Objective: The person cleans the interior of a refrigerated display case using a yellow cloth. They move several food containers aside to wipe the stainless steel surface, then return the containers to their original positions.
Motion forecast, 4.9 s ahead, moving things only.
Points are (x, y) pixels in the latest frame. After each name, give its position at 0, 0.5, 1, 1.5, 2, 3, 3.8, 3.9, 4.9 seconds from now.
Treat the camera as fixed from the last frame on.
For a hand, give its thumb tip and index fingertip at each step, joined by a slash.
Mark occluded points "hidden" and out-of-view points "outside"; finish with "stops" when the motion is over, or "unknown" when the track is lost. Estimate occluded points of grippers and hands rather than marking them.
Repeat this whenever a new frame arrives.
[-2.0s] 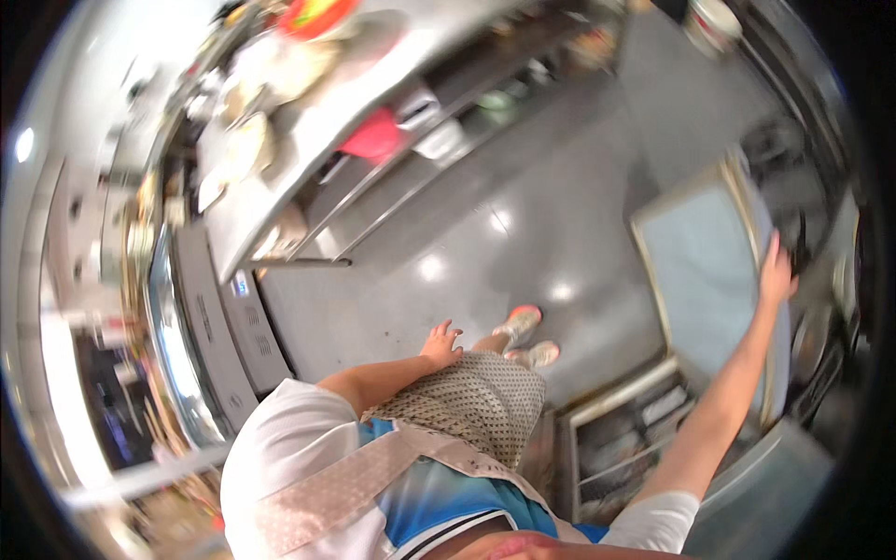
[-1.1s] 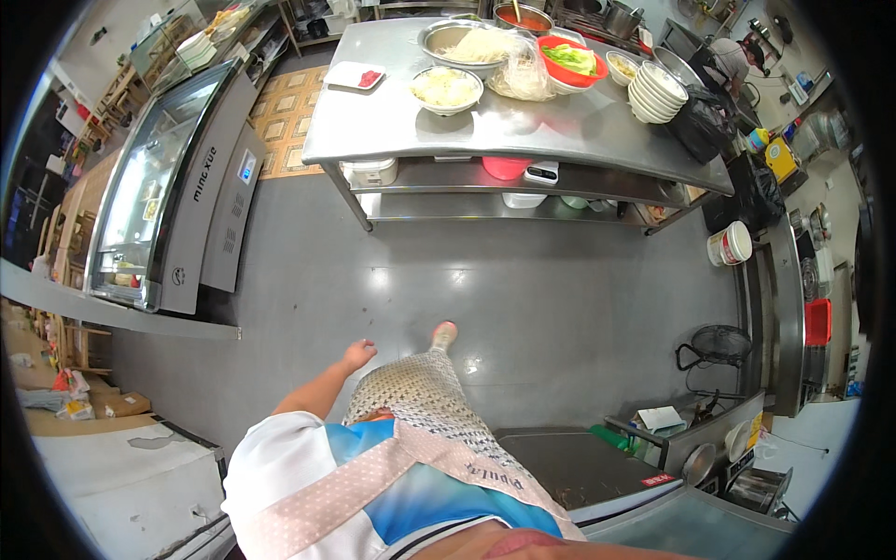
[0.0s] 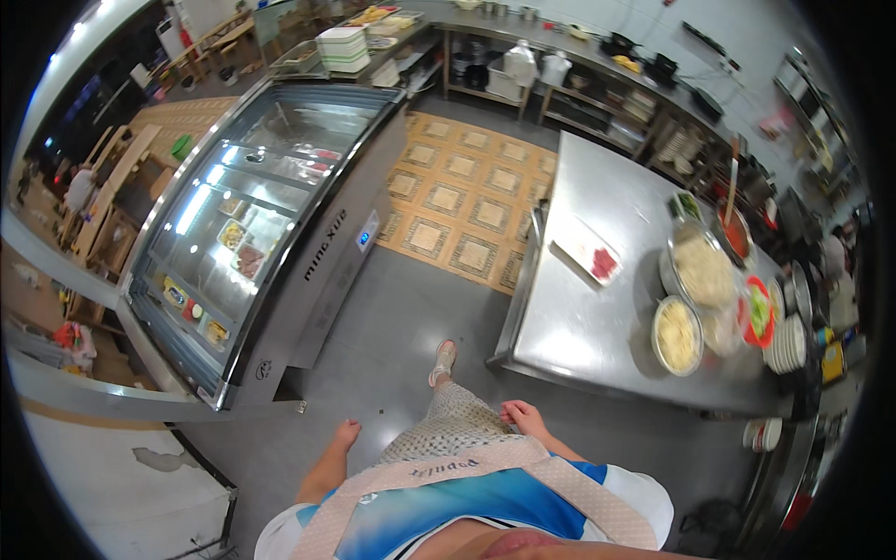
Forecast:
oval cream plate of gray seafood strips: hidden (382, 37) (382, 37) (382, 37) (390, 25) (382, 175) (393, 432) (381, 443) (352, 461)
left hand: (360, 423)/(357, 421) (348, 316)/(352, 319) (373, 126)/(372, 126) (369, 111)/(366, 116) (395, 96)/(391, 103) (404, 178)/(395, 200) (414, 397)/(407, 418) (408, 409)/(399, 431) (391, 540)/(415, 550)
right hand: (507, 402)/(501, 403) (422, 182)/(419, 183) (423, 100)/(424, 104) (405, 41)/(406, 45) (410, 30)/(409, 30) (356, 164)/(337, 178) (349, 401)/(355, 406) (339, 413)/(346, 418) (321, 450)/(324, 450)

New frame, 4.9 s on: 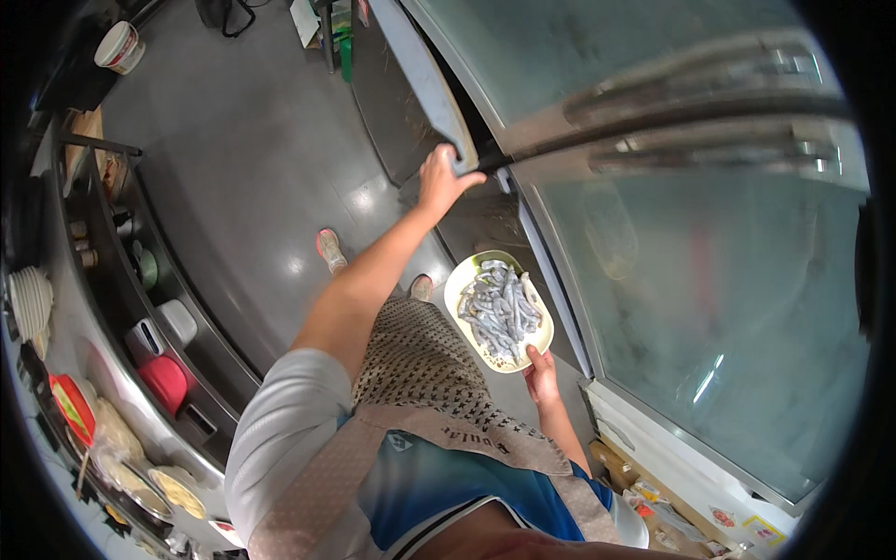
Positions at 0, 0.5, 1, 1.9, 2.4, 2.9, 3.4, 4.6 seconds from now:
stainless steel refrigerator door: (406, 95) (304, 250) (265, 214) (434, 393) (534, 473) hidden hidden hidden
oval cream plate of gray seafood strips: (498, 311) (494, 318) (602, 225) hidden hidden hidden hidden hidden
left hand: (482, 179)/(452, 152) (193, 295)/(211, 279) (131, 423)/(116, 414) (373, 485)/(362, 477) (547, 482)/(562, 467) (407, 518)/(414, 513) outside (240, 551)/(242, 550)
right hand: (531, 346)/(528, 334) (491, 369)/(487, 356) (586, 274)/(584, 262) (445, 396)/(439, 393) (404, 515)/(398, 509) (331, 555)/(329, 551) outside (200, 538)/(199, 533)

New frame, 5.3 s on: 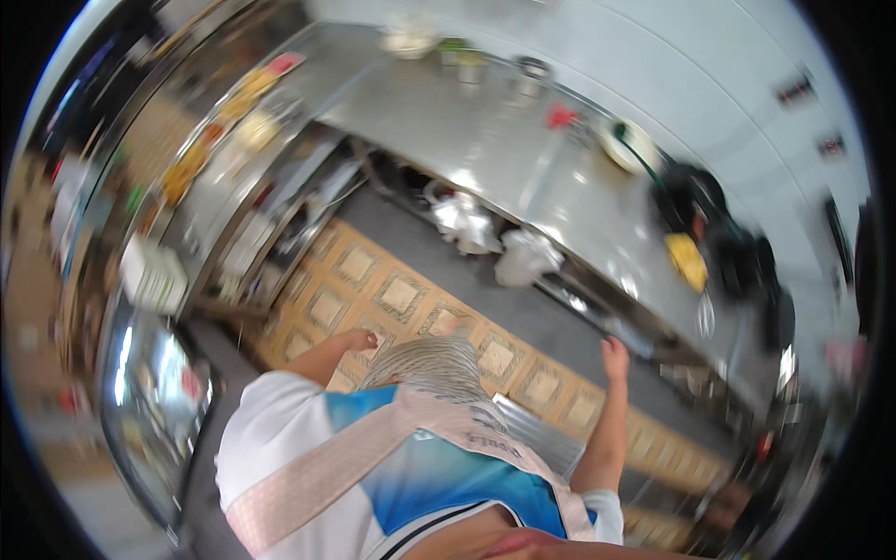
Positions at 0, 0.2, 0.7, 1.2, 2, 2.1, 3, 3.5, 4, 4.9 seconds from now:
yellow cloth: (686, 260) (686, 260) (677, 254) (515, 302) (165, 430) (148, 416) (160, 361) (169, 353) (165, 368) (172, 347)
white container of pink raw meat: (192, 384) (192, 384) (192, 384) (192, 384) (192, 384) (192, 384) (192, 384) (194, 397) (197, 412) (194, 410)
left hand: (377, 347)/(374, 341) (382, 337)/(379, 342) (434, 371)/(428, 367) (433, 484)/(435, 482) (291, 501)/(295, 499) (270, 496)/(273, 493) (191, 426)/(193, 424) (197, 411)/(196, 409) (202, 428)/(203, 428) (201, 428)/(201, 427)
right hand: (606, 342)/(612, 338) (646, 293)/(659, 285) (674, 242)/(689, 240) (516, 283)/(516, 267) (164, 398)/(162, 397) (142, 383)/(143, 383) (190, 370)/(184, 363) (180, 348)/(179, 343) (184, 393)/(179, 392) (181, 336)/(177, 326)

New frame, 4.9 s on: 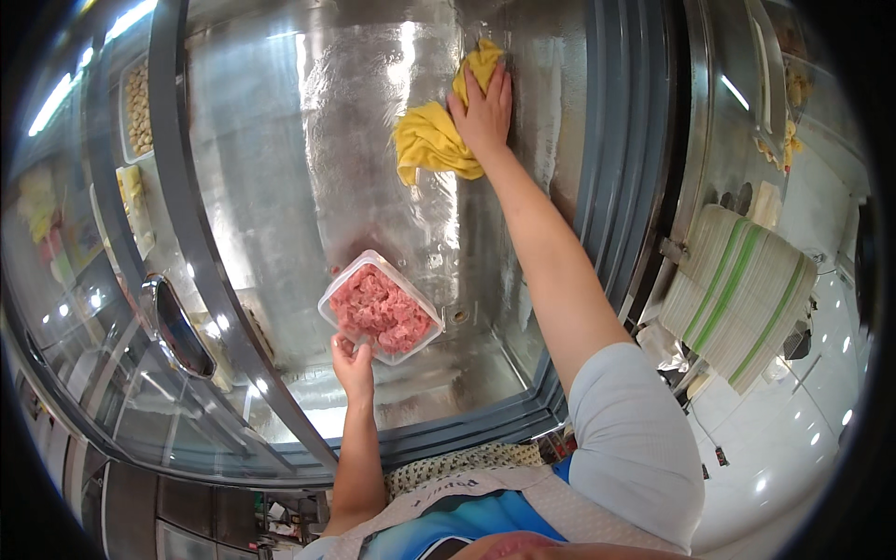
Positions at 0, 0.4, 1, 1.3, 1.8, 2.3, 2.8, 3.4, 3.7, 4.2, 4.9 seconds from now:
yellow cloth: (448, 126) (459, 89) (490, 60) (449, 137) (407, 270) (339, 271) (442, 284) (482, 372) (537, 428) (606, 464) (557, 467)
white container of pink raw meat: (379, 308) (385, 314) (363, 281) (328, 228) (317, 200) (317, 200) (317, 200) (317, 200) (317, 200) hidden hidden
left hand: (364, 345)/(352, 331) (367, 351)/(355, 336) (347, 320)/(333, 307) (303, 261)/(292, 249) (327, 317)/(305, 303) (373, 429)/(365, 417) (371, 468)/(365, 462) (438, 441)/(421, 395) (532, 446)/(533, 400) (626, 461)/(623, 455) (564, 468)/(560, 462)
right hand: (451, 96)/(468, 69) (432, 120)/(451, 93) (438, 50)/(466, 14) (423, 159)/(423, 132) (402, 286)/(390, 270) (324, 292)/(310, 278) (444, 281)/(435, 263) (521, 370)/(501, 349) (571, 415)/(566, 411) (605, 472)/(617, 460) (563, 477)/(565, 470)

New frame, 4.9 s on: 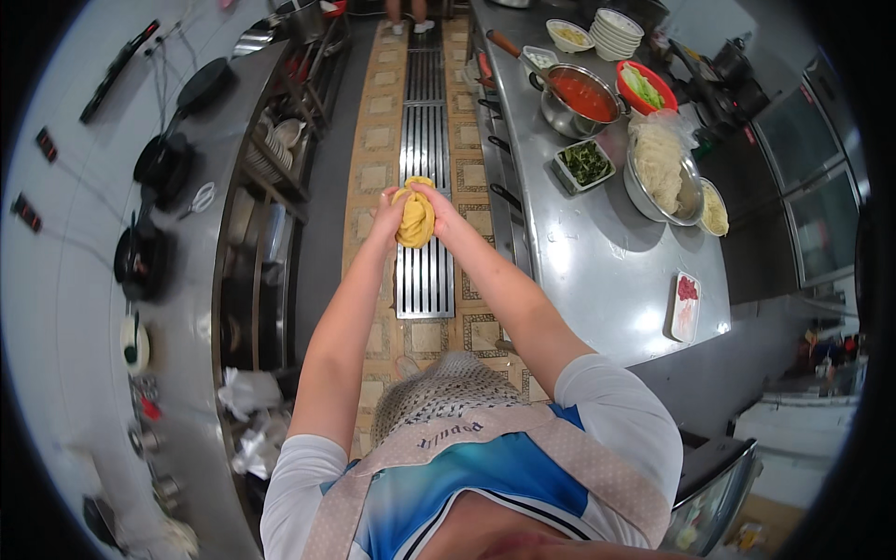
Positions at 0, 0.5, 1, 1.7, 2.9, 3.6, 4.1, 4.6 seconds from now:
yellow cloth: (414, 213) (410, 83) (390, 26) outside (462, 13) (362, 247) (416, 469) outside
white bowl with patterned rim: (620, 24) (620, 24) (620, 24) (623, 18) (465, 35) (386, 262) (422, 442) (459, 544)
left hand: (402, 192)/(401, 193) (380, 94)/(388, 106) (386, 7)/(402, 16) outside (468, 10)/(490, 20) (378, 238)/(370, 265) (420, 473)/(417, 478) (471, 559)/outside
right hand: (412, 182)/(402, 187) (428, 62)/(414, 65) (400, 7)/(390, 12) (613, 1)/(618, 15) (429, 24)/(444, 37) (330, 239)/(337, 253) (372, 436)/(375, 439) (424, 548)/(426, 547)

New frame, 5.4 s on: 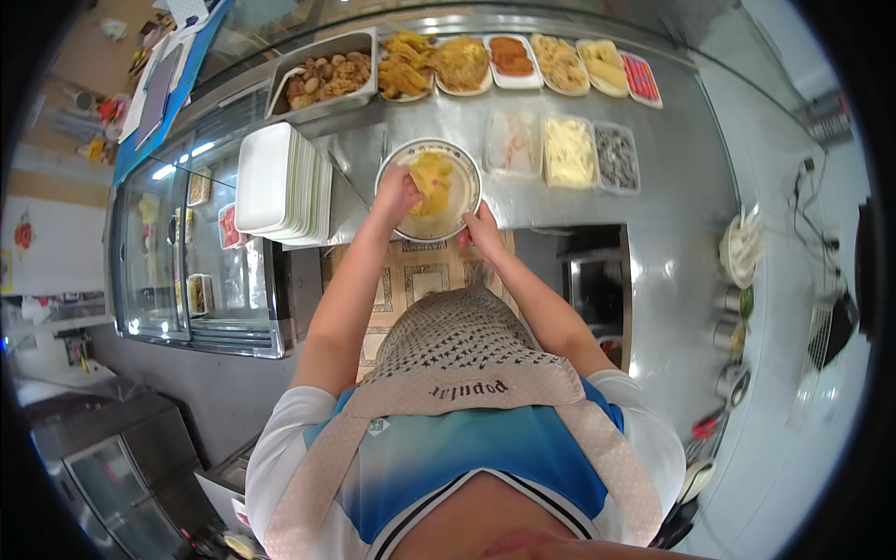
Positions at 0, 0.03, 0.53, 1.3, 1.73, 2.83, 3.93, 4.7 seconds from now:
yellow cloth: (430, 185) (429, 185) (424, 171) (422, 151) (417, 143) (411, 156) (436, 181) (424, 179)
left hand: (408, 166)/(423, 164) (407, 165)/(421, 163) (397, 152)/(413, 152) (426, 127)/(424, 121) (421, 116)/(422, 117) (375, 149)/(383, 146) (427, 177)/(439, 172) (416, 195)/(407, 173)
right hand: (466, 211)/(465, 205) (467, 207)/(468, 201) (446, 169)/(447, 161) (436, 138)/(427, 119) (445, 155)/(444, 148) (434, 151)/(431, 126) (430, 158)/(424, 163) (424, 152)/(424, 145)

